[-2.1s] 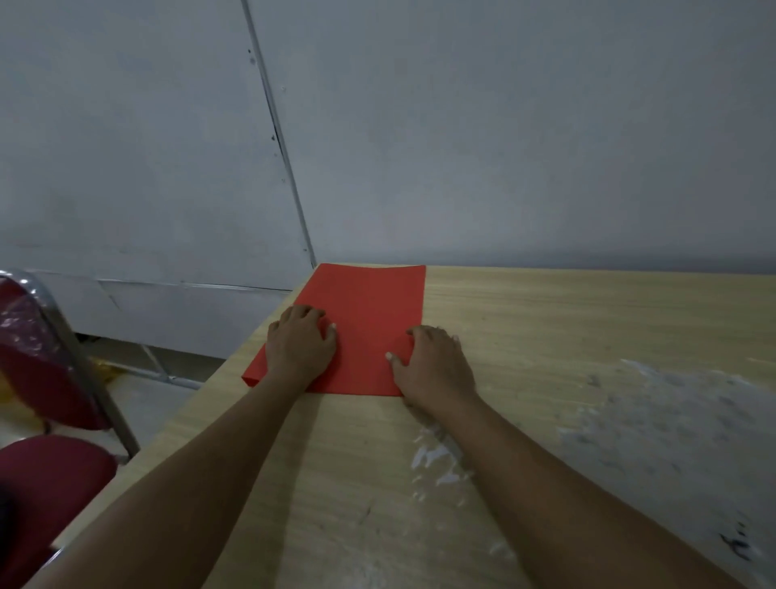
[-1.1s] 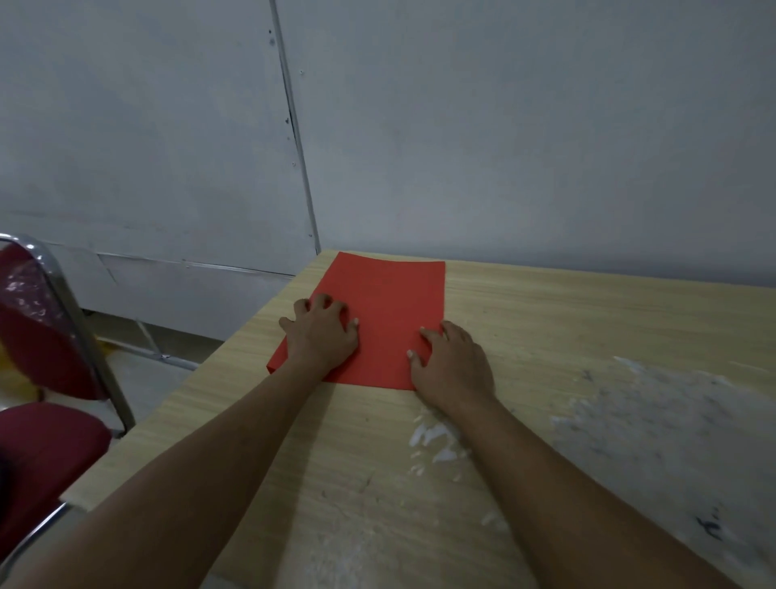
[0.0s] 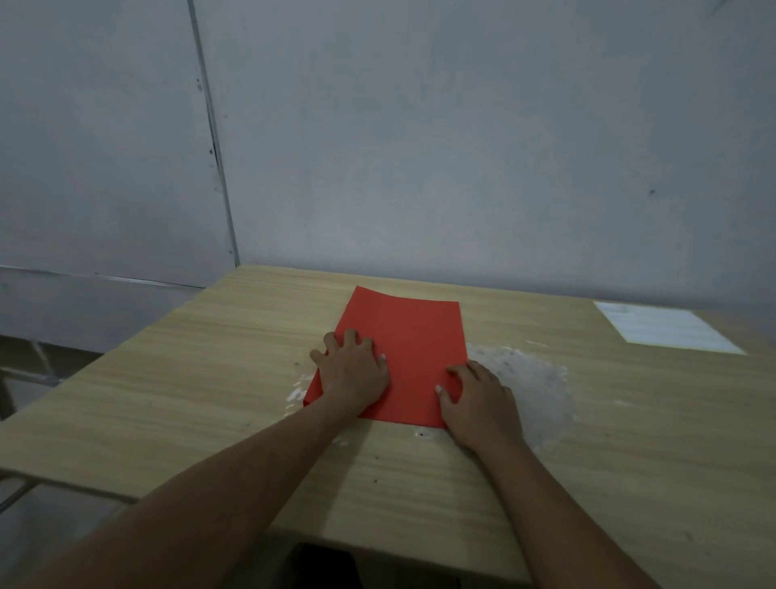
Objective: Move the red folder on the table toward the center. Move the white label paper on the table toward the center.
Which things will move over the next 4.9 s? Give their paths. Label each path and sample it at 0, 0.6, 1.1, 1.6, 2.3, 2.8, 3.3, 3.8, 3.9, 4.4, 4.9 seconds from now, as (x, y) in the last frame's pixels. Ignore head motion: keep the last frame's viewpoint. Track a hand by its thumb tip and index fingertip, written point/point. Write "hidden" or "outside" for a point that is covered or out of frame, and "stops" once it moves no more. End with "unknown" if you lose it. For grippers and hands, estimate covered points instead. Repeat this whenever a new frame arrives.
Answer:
white and yellow label sheet: (666, 327) (666, 327) (666, 327) (666, 327) (666, 327) (666, 327) (666, 327) (666, 324) (667, 324) (663, 330) (614, 346)
left hand: (382, 355)/(365, 350) (389, 360)/(371, 353) (389, 362)/(373, 353) (383, 364)/(361, 337) (400, 351)/(374, 340) (544, 363)/(533, 344) (628, 355)/(610, 341) (640, 334)/(616, 320) (641, 333)/(618, 320) (634, 341)/(610, 325) (581, 359)/(560, 334)
right hand: (440, 386)/(451, 367) (448, 391)/(460, 372) (448, 392)/(460, 373) (451, 390)/(460, 370) (466, 373)/(469, 363) (565, 367)/(568, 354) (658, 360)/(675, 350) (674, 344)/(692, 338) (673, 343)/(691, 337) (665, 349)/(686, 345) (613, 368)/(636, 363)

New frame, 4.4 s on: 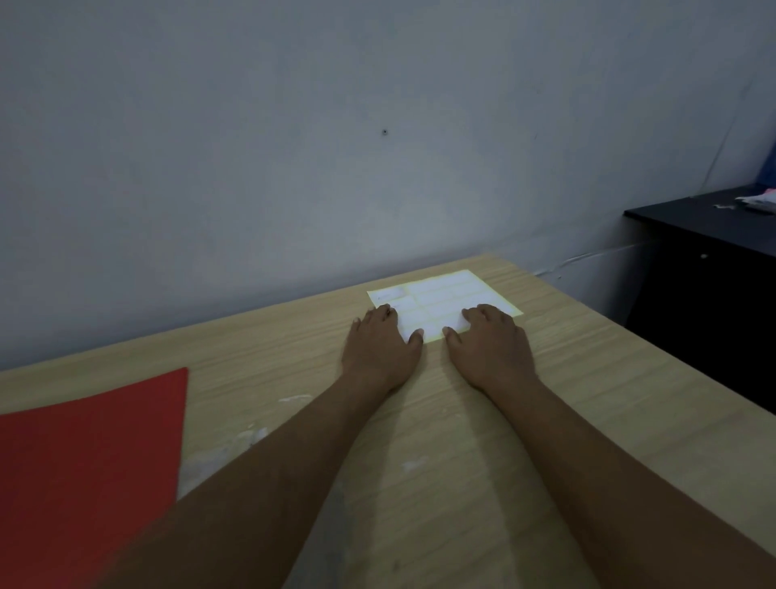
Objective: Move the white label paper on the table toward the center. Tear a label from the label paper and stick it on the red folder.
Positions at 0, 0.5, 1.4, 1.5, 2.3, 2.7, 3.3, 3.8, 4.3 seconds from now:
white and yellow label sheet: (441, 304) (390, 357) (332, 435) (331, 441) (333, 452) (337, 450) (346, 448) stops
left hand: (416, 331)/(391, 312) (354, 398)/(325, 361) (271, 515)/(241, 449) (269, 527)/(237, 458) (258, 558)/(212, 475) (252, 550)/(215, 482) (240, 518)/(216, 429) (243, 525)/(218, 428) (242, 525)/(217, 429)
right hand: (449, 329)/(468, 311) (393, 398)/(421, 370) (331, 514)/(366, 458) (331, 525)/(366, 467) (324, 553)/(362, 489) (316, 538)/(358, 479) (265, 458)/(285, 428) (277, 443)/(282, 450) (275, 441)/(280, 447)

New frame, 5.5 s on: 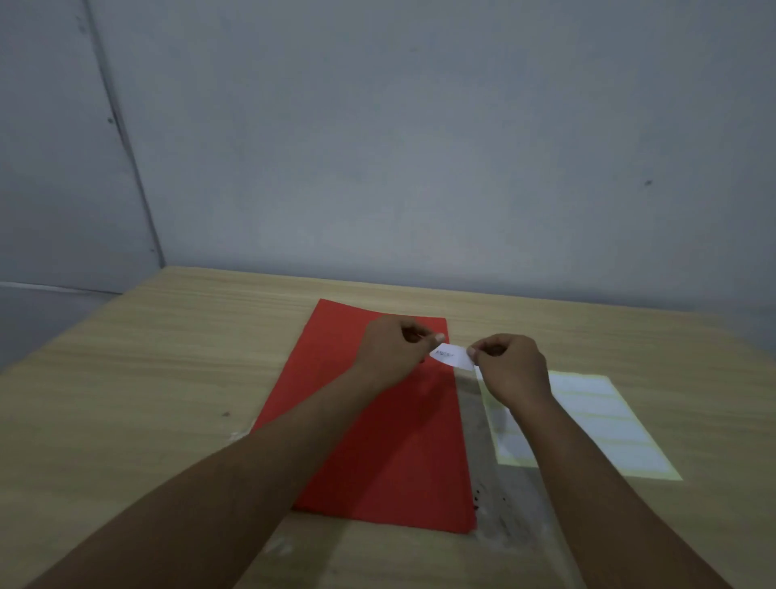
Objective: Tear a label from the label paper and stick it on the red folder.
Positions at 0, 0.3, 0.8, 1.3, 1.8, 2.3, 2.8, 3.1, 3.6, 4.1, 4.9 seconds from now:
small white handwritten label: (452, 356) (396, 352) (356, 330) (341, 330) stops
left hand: (436, 337)/(430, 339) (385, 341)/(379, 335) (336, 329)/(340, 315) (325, 329)/(328, 318) (327, 330)/(328, 322) (323, 331)/(330, 322) (323, 329)/(332, 325) (319, 330)/(334, 328) (330, 330)/(344, 325) (324, 331)/(334, 331) (320, 326)/(319, 331)
right hand: (470, 349)/(467, 353) (417, 346)/(415, 346) (374, 327)/(371, 328) (358, 328)/(355, 329) (358, 327)/(356, 326) (356, 329)/(361, 323) (356, 329)/(360, 326) (358, 331)/(359, 328) (353, 334)/(348, 330) (364, 340)/(359, 332) (365, 340)/(363, 333)

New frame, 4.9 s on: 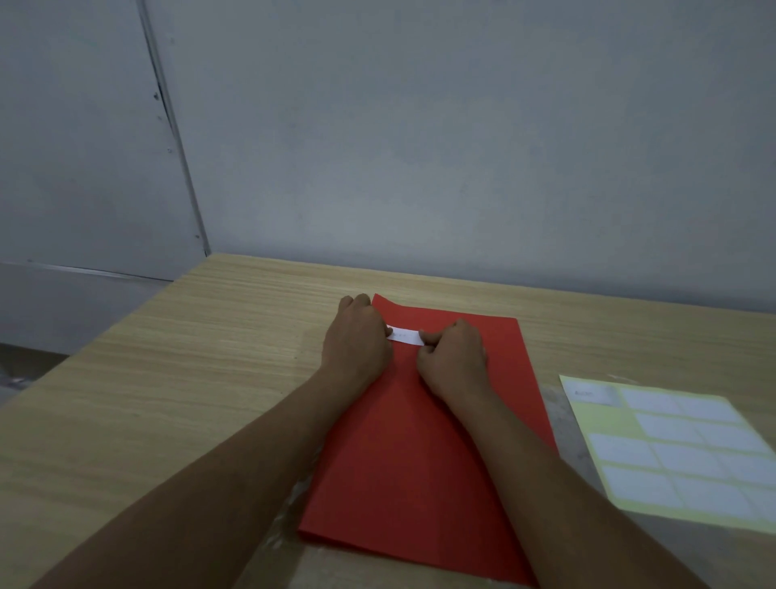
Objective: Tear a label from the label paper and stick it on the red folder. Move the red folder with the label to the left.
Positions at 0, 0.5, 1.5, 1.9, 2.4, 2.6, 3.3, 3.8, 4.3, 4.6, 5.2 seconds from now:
left hand: (380, 326)/(377, 331) (384, 327)/(387, 332) (393, 332)/(389, 337) (384, 325)/(367, 337) (389, 339)/(378, 352) (387, 336)/(376, 342) (394, 329)/(383, 339) (384, 325)/(378, 331) (384, 336)/(387, 332) (376, 345)/(376, 321) (396, 392)/(372, 350)
right hand: (430, 343)/(425, 334) (432, 347)/(419, 344) (417, 349)/(408, 331) (425, 343)/(422, 339) (425, 348)/(424, 360) (432, 346)/(433, 358) (424, 351)/(412, 332) (432, 344)/(427, 335) (430, 350)/(424, 342) (446, 367)/(463, 359) (466, 426)/(492, 394)

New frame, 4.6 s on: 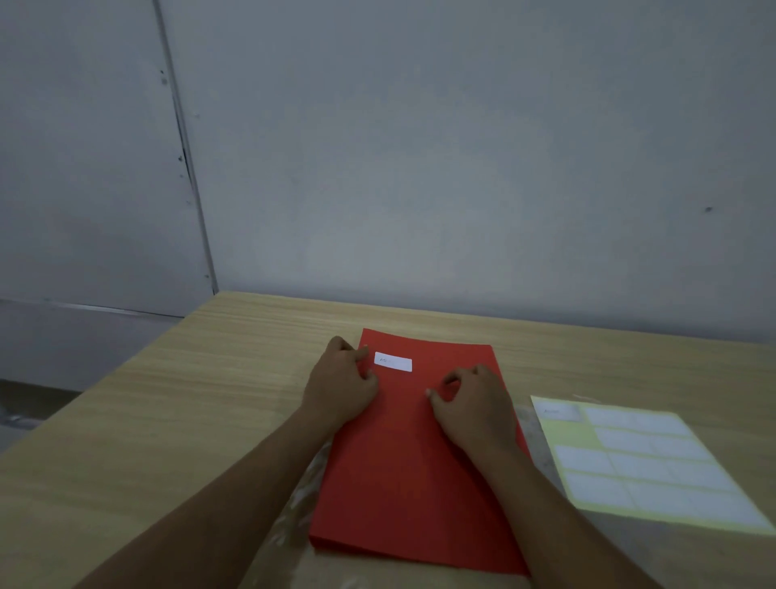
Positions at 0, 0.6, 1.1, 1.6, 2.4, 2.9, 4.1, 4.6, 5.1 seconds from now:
red folder: (427, 427) (425, 423) (425, 422) (395, 407) (293, 371) (267, 361) stops
left hand: (368, 370)/(368, 349) (385, 411)/(365, 375) (385, 412)/(363, 375) (354, 397)/(334, 361) (255, 360)/(243, 335) (233, 352)/(221, 327) (230, 349)/(222, 326) (231, 349)/(223, 326) (279, 355)/(278, 333)
right hand: (429, 389)/(445, 383) (446, 439)/(470, 412) (446, 438)/(469, 410) (410, 419)/(435, 396) (297, 376)/(331, 359) (266, 368)/(306, 347) (260, 366)/(302, 345) (260, 367)/(302, 345) (318, 365)/(330, 357)

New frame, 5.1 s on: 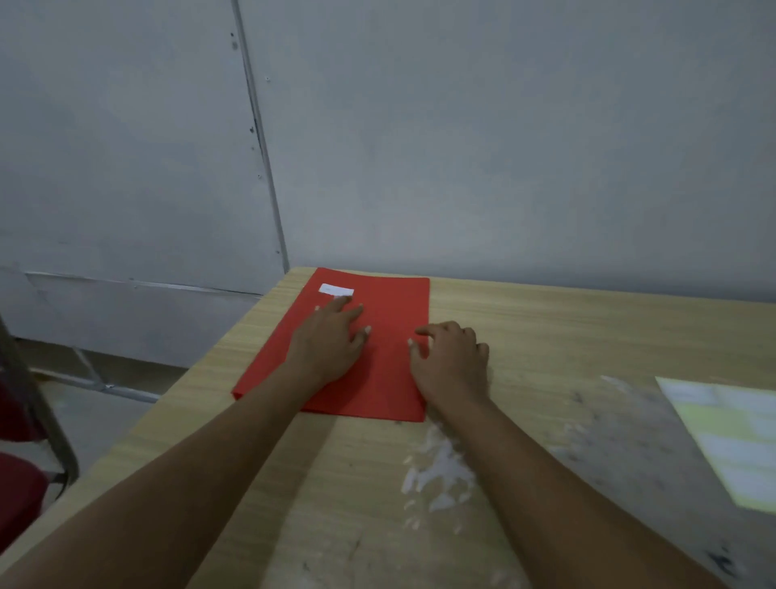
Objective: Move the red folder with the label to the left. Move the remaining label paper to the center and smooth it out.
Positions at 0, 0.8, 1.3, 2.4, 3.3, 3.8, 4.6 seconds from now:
white and yellow label sheet: (748, 441) (732, 423) (689, 412) (692, 394) (726, 355) (755, 342) (760, 341)
left hand: (373, 332)/(367, 309) (672, 440)/(640, 401) outside/(737, 406) outside/(738, 395) outside/(760, 345) outside outside
right hand: (417, 343)/(423, 334) (720, 443)/(719, 414) outside outside outside outside outside

